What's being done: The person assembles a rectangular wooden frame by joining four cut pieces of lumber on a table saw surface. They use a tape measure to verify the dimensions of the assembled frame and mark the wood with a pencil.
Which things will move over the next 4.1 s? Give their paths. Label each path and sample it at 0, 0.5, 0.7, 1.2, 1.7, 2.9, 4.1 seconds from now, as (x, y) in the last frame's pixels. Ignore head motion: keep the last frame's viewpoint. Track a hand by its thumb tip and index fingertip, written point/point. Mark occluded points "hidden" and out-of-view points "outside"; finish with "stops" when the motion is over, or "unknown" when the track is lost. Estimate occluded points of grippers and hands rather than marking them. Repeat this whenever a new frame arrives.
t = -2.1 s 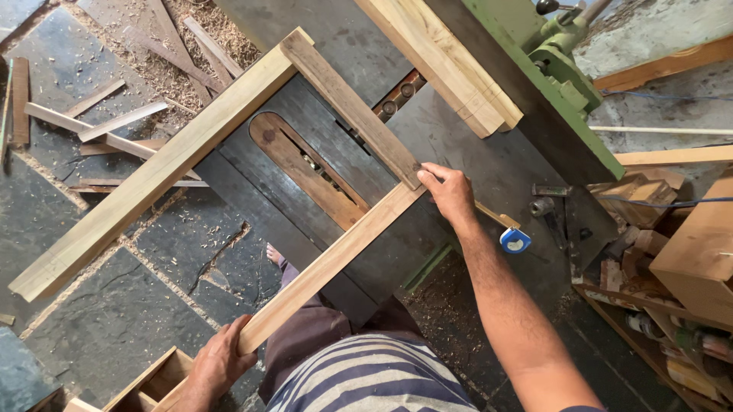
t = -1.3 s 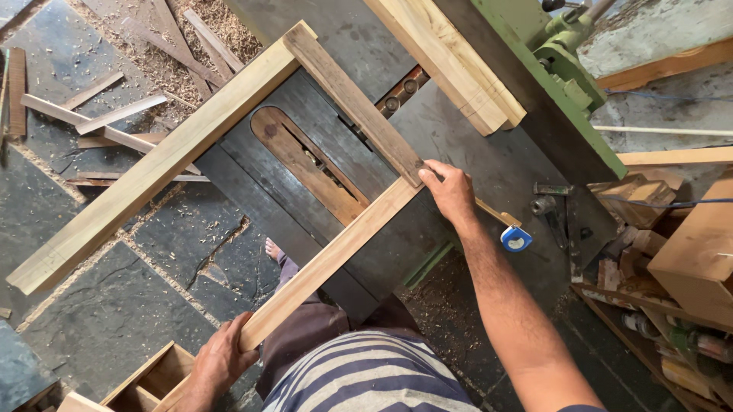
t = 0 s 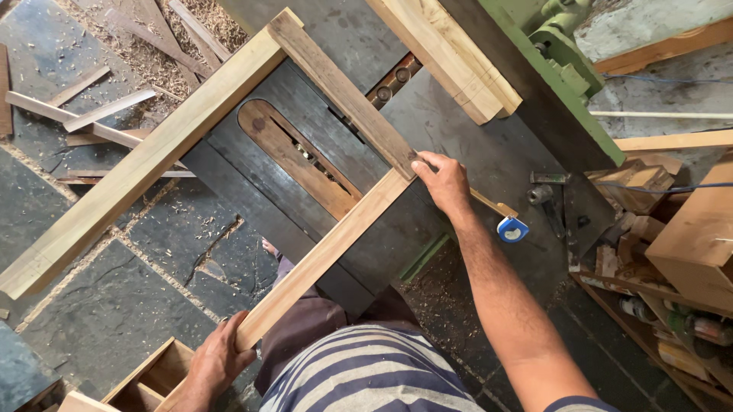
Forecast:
blue tape measure: (512, 230) (512, 230) (512, 230) (512, 230) (509, 226) (32, 410) (191, 245)
long orange-tinted lumber piece: (324, 254) (324, 253) (325, 252) (301, 279) stops
long pale yellow lumber piece: (152, 158) (152, 158) (152, 158) (152, 158) (152, 158) (152, 158) (203, 153)
left hand: (253, 356)/(243, 312) (251, 353)/(242, 310) (261, 350)/(241, 311) (243, 347)/(218, 315) (146, 330)/(138, 322) (43, 394)/(50, 382) (89, 260)/(92, 217)
right hand: (414, 163)/(422, 153) (436, 171)/(433, 165) (431, 184)/(433, 177) (427, 191)/(430, 182) (487, 217)/(522, 206) outside/(45, 388) (178, 262)/(198, 255)

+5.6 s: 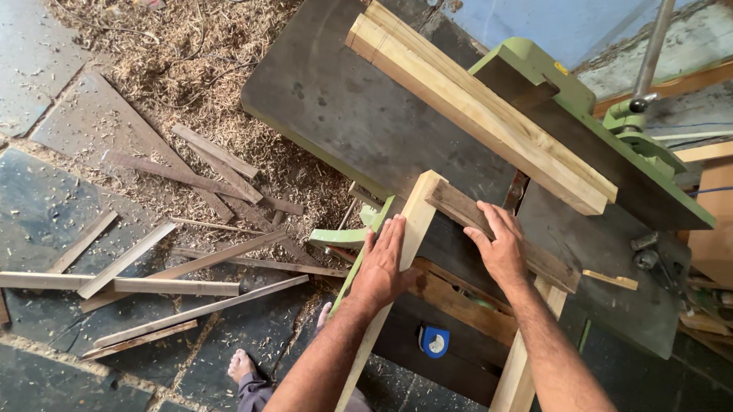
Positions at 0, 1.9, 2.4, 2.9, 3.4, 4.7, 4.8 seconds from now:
long orange-tinted lumber piece: (515, 383) (515, 383) (515, 383) outside outside outside outside
long pale yellow lumber piece: (372, 320) (353, 316) (353, 316) (355, 332) (354, 333) (370, 358) (369, 360)
short brown lumber piece: (502, 235) (524, 248) stops
left hand: (416, 274)/(398, 216) (269, 389)/(261, 360) outside outside outside outside outside
right hand: (467, 228)/(481, 203) (488, 290)/(508, 274) outside outside outside outside outside

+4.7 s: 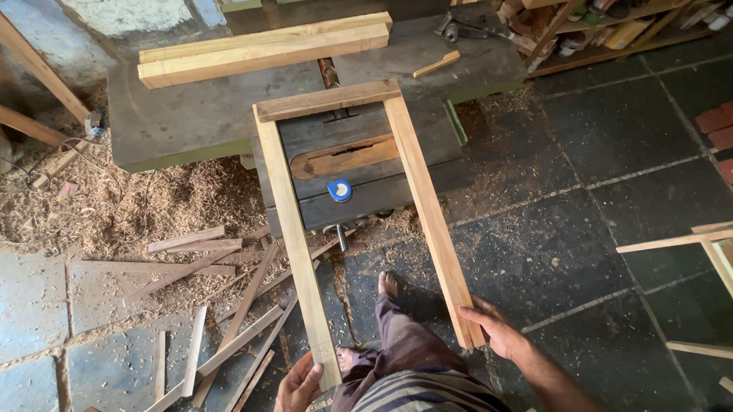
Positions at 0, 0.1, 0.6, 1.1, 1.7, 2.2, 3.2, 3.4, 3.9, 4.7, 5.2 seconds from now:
blue tape measure: (339, 190) (339, 190) (339, 190) (339, 190) (339, 190) (327, 191) (388, 356) (410, 352) (536, 297) (569, 197) (519, 85)
long orange-tinted lumber piece: (431, 214) (430, 215) (430, 214) (420, 203) stops
left hand: (317, 365)/(317, 352) (317, 365)/(316, 353) (316, 363)/(313, 353) (305, 361)/(305, 356) (275, 371)/(271, 353) (265, 366)/(259, 370) (371, 357)/(365, 353) (386, 352)/(378, 353) (394, 294)/(392, 297) (356, 177)/(355, 182) (336, 156)/(335, 163)
right hand: (462, 310)/(461, 295) (462, 310)/(462, 296) (463, 308)/(462, 294) (467, 293)/(463, 285) (376, 228)/(378, 218) (330, 204)/(318, 181) (392, 378)/(378, 346) (414, 376)/(400, 342) (525, 304)/(511, 296) (540, 221)/(534, 212) (502, 116)/(494, 108)

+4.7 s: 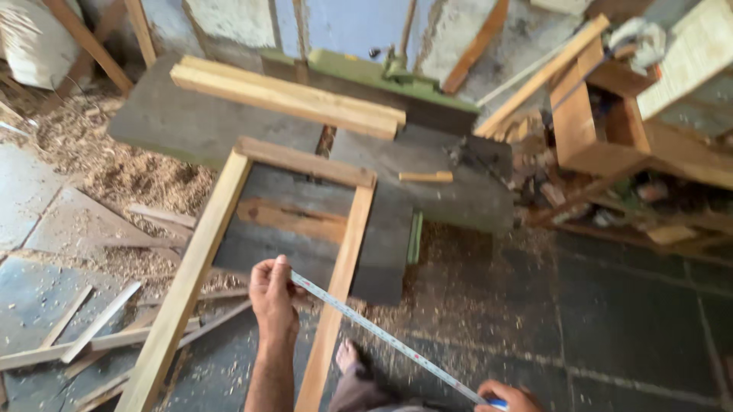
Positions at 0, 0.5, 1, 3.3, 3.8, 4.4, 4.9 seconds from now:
blue tape measure: (496, 404) (501, 253) (482, 182) hidden hidden (444, 189) (419, 185)
long orange-tinted lumber piece: (338, 295) (338, 295) (338, 295) (338, 295) (338, 295) (338, 295) (351, 254)
long pale yellow lumber piece: (189, 280) (189, 280) (189, 280) (283, 286) (277, 285) (225, 250) (225, 250)
left hand: (280, 260)/(280, 264) (280, 231)/(280, 235) (260, 264)/(244, 270) (280, 305)/(273, 295) (271, 301)/(261, 293) (275, 219)/(248, 211) (364, 224)/(353, 216)
right hand: (477, 406)/(478, 390) (486, 270)/(483, 258) (474, 191)/(472, 181) unknown

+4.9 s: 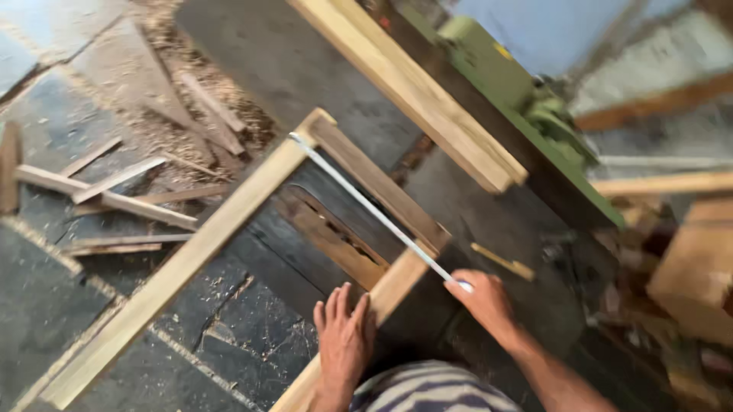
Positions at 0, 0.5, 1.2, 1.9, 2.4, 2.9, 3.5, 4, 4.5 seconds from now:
long orange-tinted lumber piece: (334, 349) (338, 354) (335, 354) (338, 352) (334, 357) (332, 365) (332, 365) (337, 358) (336, 358)
left hand: (371, 314)/(363, 295) (381, 338)/(374, 318) (386, 338)/(377, 313) (422, 285)/(432, 257) (419, 287)/(430, 258) (425, 288)/(435, 257) (426, 289)/(437, 258) (424, 287)/(436, 257) (426, 294)/(430, 257)

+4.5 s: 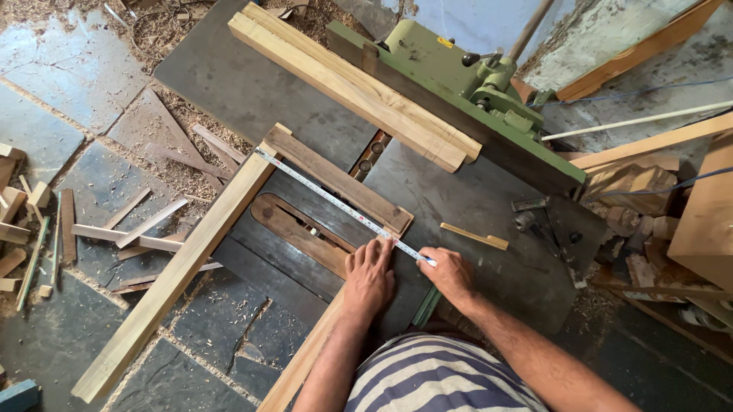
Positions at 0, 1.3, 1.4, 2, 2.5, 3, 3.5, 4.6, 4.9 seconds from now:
long orange-tinted lumber piece: (312, 343) (320, 339) (320, 340) (319, 341) (319, 341) (318, 346) (308, 351) (300, 366) (304, 367)
left hand: (389, 275)/(387, 239) (374, 303)/(366, 281) (374, 303)/(365, 281) (373, 302)/(365, 281) (373, 303)/(365, 280) (375, 304)/(365, 283) stops

